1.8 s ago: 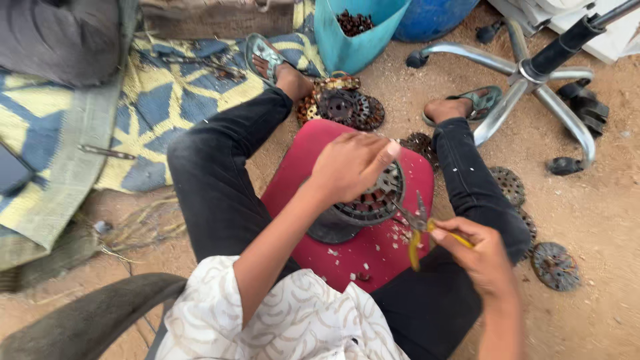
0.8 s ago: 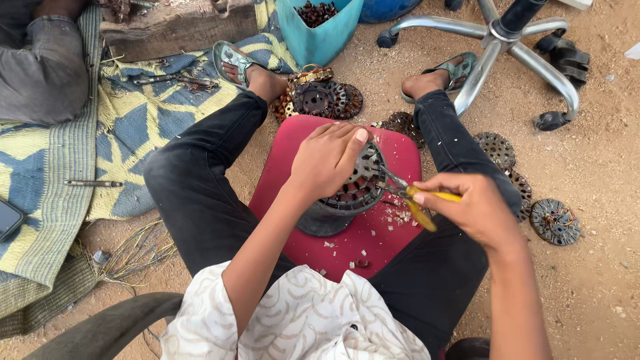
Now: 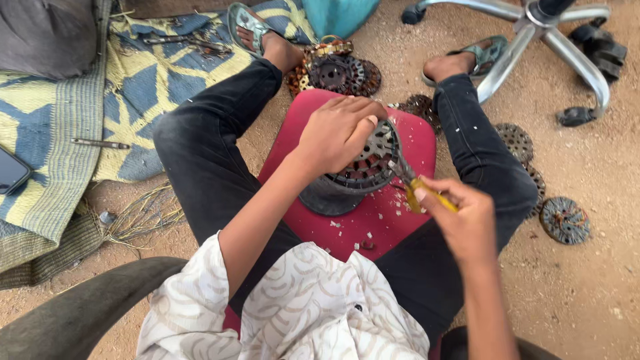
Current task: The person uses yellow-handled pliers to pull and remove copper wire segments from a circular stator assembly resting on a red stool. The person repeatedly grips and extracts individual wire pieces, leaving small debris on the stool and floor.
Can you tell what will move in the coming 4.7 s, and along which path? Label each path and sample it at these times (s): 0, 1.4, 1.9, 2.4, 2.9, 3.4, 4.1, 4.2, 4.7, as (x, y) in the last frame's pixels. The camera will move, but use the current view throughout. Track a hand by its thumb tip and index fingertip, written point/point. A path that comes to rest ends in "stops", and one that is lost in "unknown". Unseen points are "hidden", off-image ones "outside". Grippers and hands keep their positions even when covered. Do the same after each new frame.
yellow-handled pliers: (411, 183) (423, 189) (411, 188) (415, 183) (412, 177) (409, 173) (400, 182) (399, 182) (394, 195)
left hand: (369, 117)/(378, 116) (387, 122)/(381, 117) (412, 119)/(396, 113) (392, 107)/(374, 106) (396, 110)/(379, 112) (394, 110)/(383, 109) (392, 120)/(373, 119) stops
right hand: (416, 190)/(417, 178) (421, 202)/(402, 192) (404, 209)/(410, 192) (419, 197)/(425, 181) (413, 190)/(425, 173) (409, 189)/(418, 174) (392, 197)/(404, 190) (394, 199)/(399, 200) (378, 200)/(377, 202)

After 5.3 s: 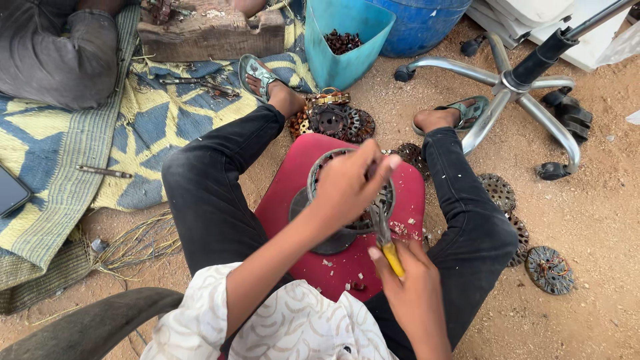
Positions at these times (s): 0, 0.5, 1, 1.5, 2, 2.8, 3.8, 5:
yellow-handled pliers: (385, 240) (393, 250) (398, 241) (388, 230) (377, 245) (369, 245) (377, 239) (375, 263)
left hand: (399, 165)/(376, 166) (369, 153)/(362, 143) (369, 154)/(364, 145) (366, 149)/(363, 139) (366, 153)/(358, 145) (364, 157)/(354, 150) (359, 156)/(353, 152) (385, 149)/(355, 156)
right hand: (374, 252)/(384, 244) (401, 272)/(404, 254) (406, 257)/(407, 244) (398, 240)/(399, 231) (372, 257)/(379, 257) (369, 261)/(362, 254) (370, 257)/(376, 265) (366, 275)/(378, 261)

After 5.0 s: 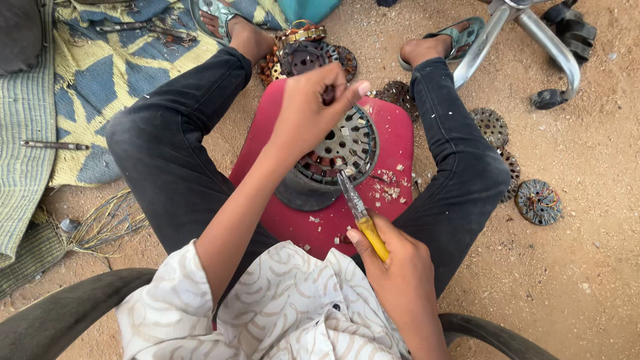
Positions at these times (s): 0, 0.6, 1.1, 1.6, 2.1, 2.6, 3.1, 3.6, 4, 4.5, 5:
yellow-handled pliers: (361, 217) (365, 202) (360, 183) (363, 207) (360, 204) (356, 211) (349, 189) (350, 187) (349, 211) (378, 235) (361, 195)
bunch of copper wire pieces: (328, 95) (340, 103) (341, 104) (342, 129) (343, 158) (331, 101) (325, 122) (318, 144) (313, 163) (264, 175) (260, 185)
left hand: (365, 87)/(330, 99) (374, 105)/(344, 100) (372, 99)/(344, 105) (387, 169)/(362, 160) (370, 135)/(352, 149) (360, 108)/(333, 104) (356, 108)/(334, 105) (355, 105)/(333, 104) (293, 132)/(312, 153) (246, 136)/(255, 163) (248, 151)/(257, 172)
right hand: (351, 231)/(364, 214) (368, 219)/(375, 201) (341, 190)/(366, 179) (347, 218)/(362, 215) (353, 224)/(362, 216) (358, 230)/(366, 219) (348, 205)/(358, 198) (338, 190)/(342, 194) (332, 219)/(342, 216) (374, 245)/(372, 237) (341, 232)/(347, 216)

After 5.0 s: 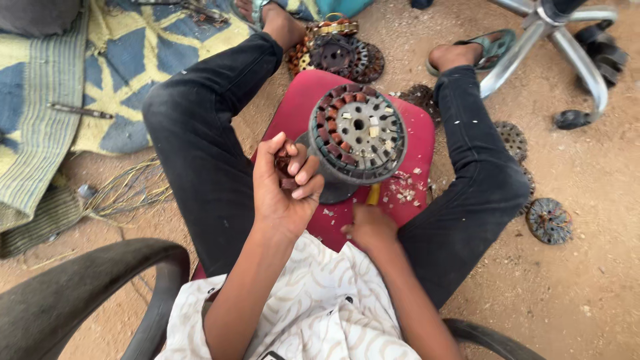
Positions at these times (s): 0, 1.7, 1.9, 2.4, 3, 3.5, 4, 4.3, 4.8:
bunch of copper wire pieces: (286, 172) outside hidden hidden hidden hidden hidden hidden hidden
left hand: (278, 137)/(285, 158) (281, 137)/(298, 134) (270, 89)/(269, 93) (260, 65)/(253, 53) (247, 63)/(239, 67) (217, 33)/(208, 33) outside outside/(583, 283) (347, 40)/(321, 42)
right hand: (349, 228)/(357, 214) outside (273, 49)/(274, 42) (126, 329)/(142, 305) (181, 357)/(194, 300) (210, 350)/(211, 304) (278, 288)/(269, 263) (402, 208)/(406, 202) (404, 180)/(406, 175)

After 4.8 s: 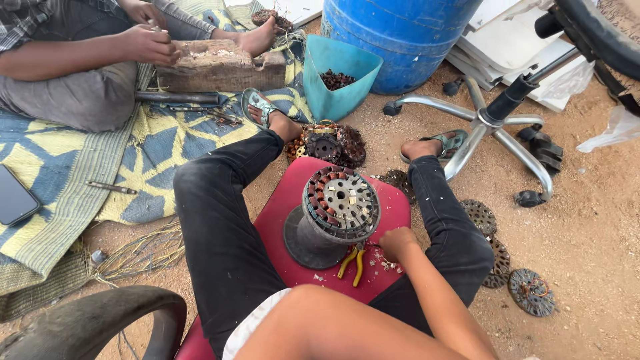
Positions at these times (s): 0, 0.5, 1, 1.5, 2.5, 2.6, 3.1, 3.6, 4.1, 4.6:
yellow-handled pliers: (356, 255) (356, 255) (356, 255) (356, 255) (360, 258) (370, 254) (388, 257) (392, 266) (404, 259) (402, 253)
round stator with copper coils: (341, 199) (341, 199) (341, 199) (341, 199) (337, 204) (339, 205) (338, 204) (342, 214) (357, 209) (358, 211)
left hand: (329, 140)/(311, 141) (314, 135)/(300, 136) (303, 135)/(292, 136) (301, 137)/(293, 135) (336, 174)/(330, 172) (336, 179)/(333, 174) (319, 185)/(312, 184) (324, 210)/(323, 192) (338, 205)/(335, 196) (379, 195)/(380, 181)
right hand: (386, 253)/(388, 249) (399, 231)/(402, 224) (394, 236)/(397, 230) (375, 242)/(387, 237) (360, 259)/(359, 265) (369, 262)/(367, 265) (395, 277)/(401, 271) (398, 284)/(402, 275) (412, 274)/(415, 270) (404, 269)/(413, 264)

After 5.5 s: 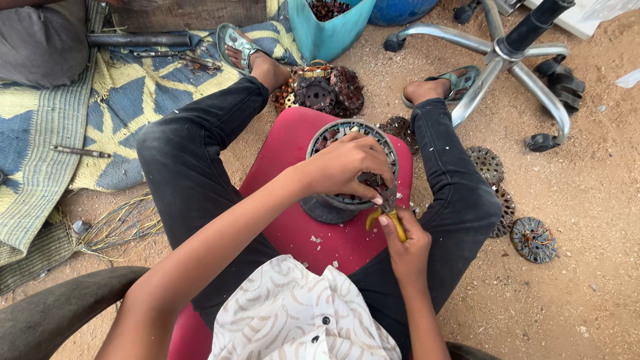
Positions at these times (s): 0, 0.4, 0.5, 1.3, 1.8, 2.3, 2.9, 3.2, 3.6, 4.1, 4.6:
yellow-handled pliers: (387, 209) (392, 217) (391, 213) (386, 210) (387, 215) (389, 216) (390, 235) (381, 225) (380, 216) (382, 221) (370, 212)
left hand: (377, 210)/(387, 188) (376, 148)/(384, 136) (365, 132)/(376, 126) (366, 213)/(379, 178) (379, 207)/(385, 189) (378, 193)/(395, 178) (384, 169)/(385, 157) (382, 176)/(384, 168) (368, 220)/(382, 187) (373, 142)/(370, 136) (361, 156)/(361, 159)
right hand: (383, 218)/(386, 213) (385, 226)/(390, 217) (389, 229)/(399, 213) (373, 216)/(391, 212) (374, 223)/(387, 224) (386, 234)/(397, 220) (392, 254)/(398, 238) (380, 240)/(390, 229) (369, 223)/(377, 216) (384, 237)/(391, 213) (366, 225)/(378, 210)

